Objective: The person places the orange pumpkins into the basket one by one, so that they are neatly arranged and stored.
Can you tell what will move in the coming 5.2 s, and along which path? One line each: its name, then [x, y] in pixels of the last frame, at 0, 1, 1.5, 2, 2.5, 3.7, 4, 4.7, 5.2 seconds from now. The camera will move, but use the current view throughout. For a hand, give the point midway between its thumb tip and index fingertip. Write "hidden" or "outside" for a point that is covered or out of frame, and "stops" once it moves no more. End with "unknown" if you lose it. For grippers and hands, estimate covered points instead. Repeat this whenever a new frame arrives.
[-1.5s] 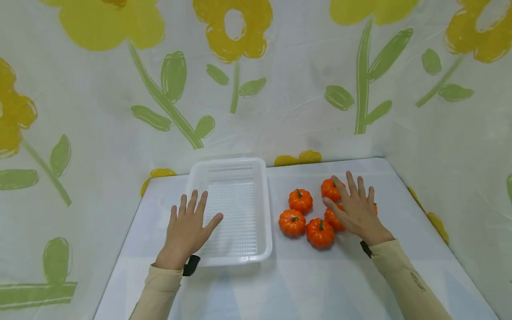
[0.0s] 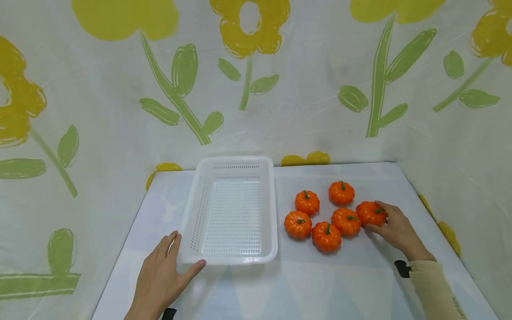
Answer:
small orange pumpkin: [371, 214] [356, 196] [307, 191] [259, 191] [221, 195] [212, 236] stops
right hand: [369, 216] [356, 198] [307, 194] [258, 193] [219, 197] [210, 238] [210, 237] [211, 228] [220, 222]

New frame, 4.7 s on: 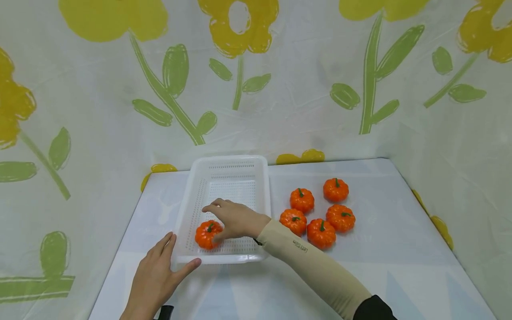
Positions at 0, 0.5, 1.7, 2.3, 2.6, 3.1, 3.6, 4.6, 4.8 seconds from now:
small orange pumpkin: [341, 218] [341, 218] [341, 218] [341, 218] [340, 218] [339, 218] [342, 213] [306, 200] [292, 204]
right hand: [205, 227] [214, 221] [322, 189] [345, 208] [340, 216] [340, 218] [343, 213] [308, 203] [293, 206]

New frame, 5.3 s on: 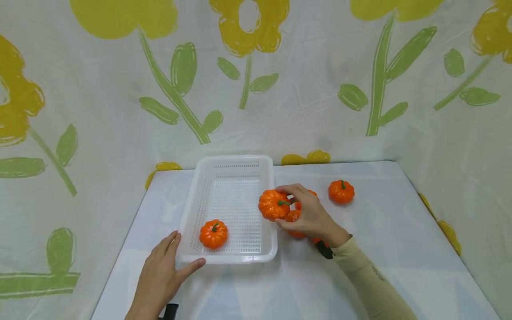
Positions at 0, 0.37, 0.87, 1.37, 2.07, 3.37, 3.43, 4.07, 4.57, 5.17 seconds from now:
small orange pumpkin: [274, 204] [252, 213] [244, 218] [242, 227] [244, 232] stops
right hand: [274, 208] [251, 215] [240, 221] [239, 229] [239, 233] [250, 214] [255, 213] [310, 211] [329, 216] [323, 232]

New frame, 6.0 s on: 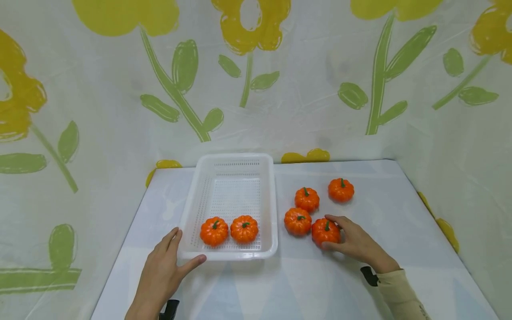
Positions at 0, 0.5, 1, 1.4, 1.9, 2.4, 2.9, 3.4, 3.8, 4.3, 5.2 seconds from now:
small orange pumpkin: [326, 233] [326, 229] [320, 223] [310, 216] [288, 206] [261, 194] [235, 187] [217, 190] [218, 197] [218, 204] [219, 207]
right hand: [323, 231] [325, 228] [318, 222] [309, 217] [287, 205] [258, 194] [231, 186] [212, 188] [213, 196] [214, 203] [214, 204]

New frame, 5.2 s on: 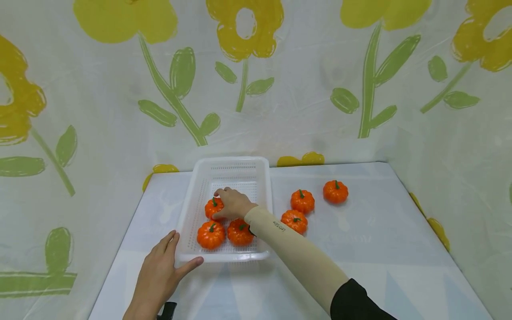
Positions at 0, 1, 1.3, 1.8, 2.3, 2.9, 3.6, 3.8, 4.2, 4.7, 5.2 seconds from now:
small orange pumpkin: [294, 221] [294, 221] [294, 221] [294, 221] [294, 221] [293, 217] [293, 219] [292, 219] [292, 215] [289, 199] [273, 191]
right hand: [211, 207] [228, 193] [243, 192] [277, 201] [291, 218] [291, 224] [292, 224] [292, 223] [292, 220] [290, 205] [272, 196]

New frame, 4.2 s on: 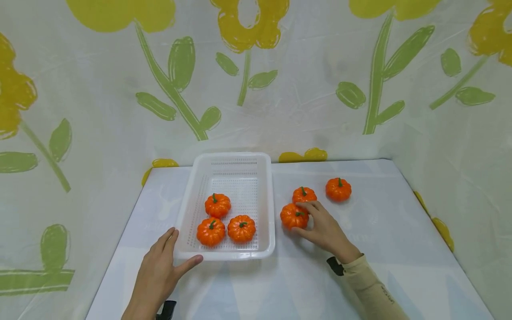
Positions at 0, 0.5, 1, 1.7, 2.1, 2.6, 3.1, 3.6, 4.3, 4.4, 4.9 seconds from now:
small orange pumpkin: [294, 217] [292, 201] [275, 192] [253, 185] [247, 188] [245, 199] [246, 203] stops
right hand: [293, 219] [291, 204] [274, 194] [252, 187] [245, 191] [242, 200] [242, 204] [241, 203] [256, 189] [265, 186] [297, 191]

